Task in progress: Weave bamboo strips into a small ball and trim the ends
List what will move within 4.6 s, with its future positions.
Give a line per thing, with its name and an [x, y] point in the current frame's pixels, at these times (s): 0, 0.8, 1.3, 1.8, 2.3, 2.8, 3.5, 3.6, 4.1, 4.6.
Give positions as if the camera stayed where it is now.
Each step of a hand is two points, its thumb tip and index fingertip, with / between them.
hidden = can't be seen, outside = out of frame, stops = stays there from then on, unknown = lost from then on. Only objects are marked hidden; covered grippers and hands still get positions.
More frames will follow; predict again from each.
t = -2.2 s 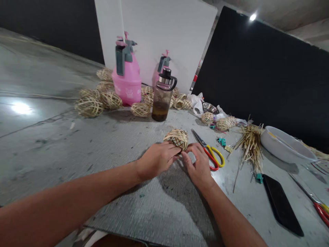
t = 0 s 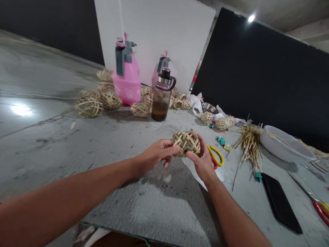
small woven bamboo ball: [186, 143] [182, 143] [182, 145] [189, 146] [200, 141] [194, 140] stops
left hand: [183, 148]/[180, 155] [181, 146]/[179, 148] [184, 157]/[181, 154] [188, 141]/[188, 145] [200, 150]/[197, 150] [194, 149]/[194, 147] [195, 154]/[195, 150] [194, 150]/[195, 148] [192, 147]/[194, 147] [192, 141]/[193, 144]
right hand: [186, 153]/[192, 134] [185, 154]/[190, 134] [182, 157]/[188, 134] [180, 159]/[192, 133] [202, 142]/[203, 131] [197, 141]/[200, 133] [191, 146]/[198, 133] [192, 147]/[198, 134] stops

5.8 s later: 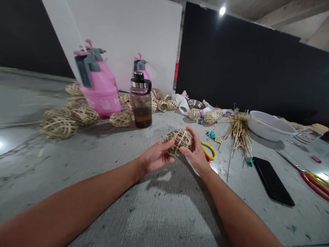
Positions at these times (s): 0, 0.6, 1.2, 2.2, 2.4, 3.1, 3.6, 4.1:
small woven bamboo ball: [179, 141] [179, 142] [180, 141] [182, 141] [182, 143] [180, 143] [192, 144] [183, 149]
left hand: [177, 141]/[179, 142] [181, 146]/[182, 145] [183, 149]/[186, 146] [185, 148]/[183, 152] [180, 143]/[181, 146] [185, 147]/[187, 144] [176, 138]/[178, 134] [172, 136]/[184, 138]
right hand: [180, 148]/[187, 128] [183, 143]/[184, 132] [183, 142]/[185, 134] [186, 140]/[185, 133] [184, 145]/[186, 132] [188, 137]/[182, 136] [200, 131]/[183, 137] [190, 138]/[190, 138]

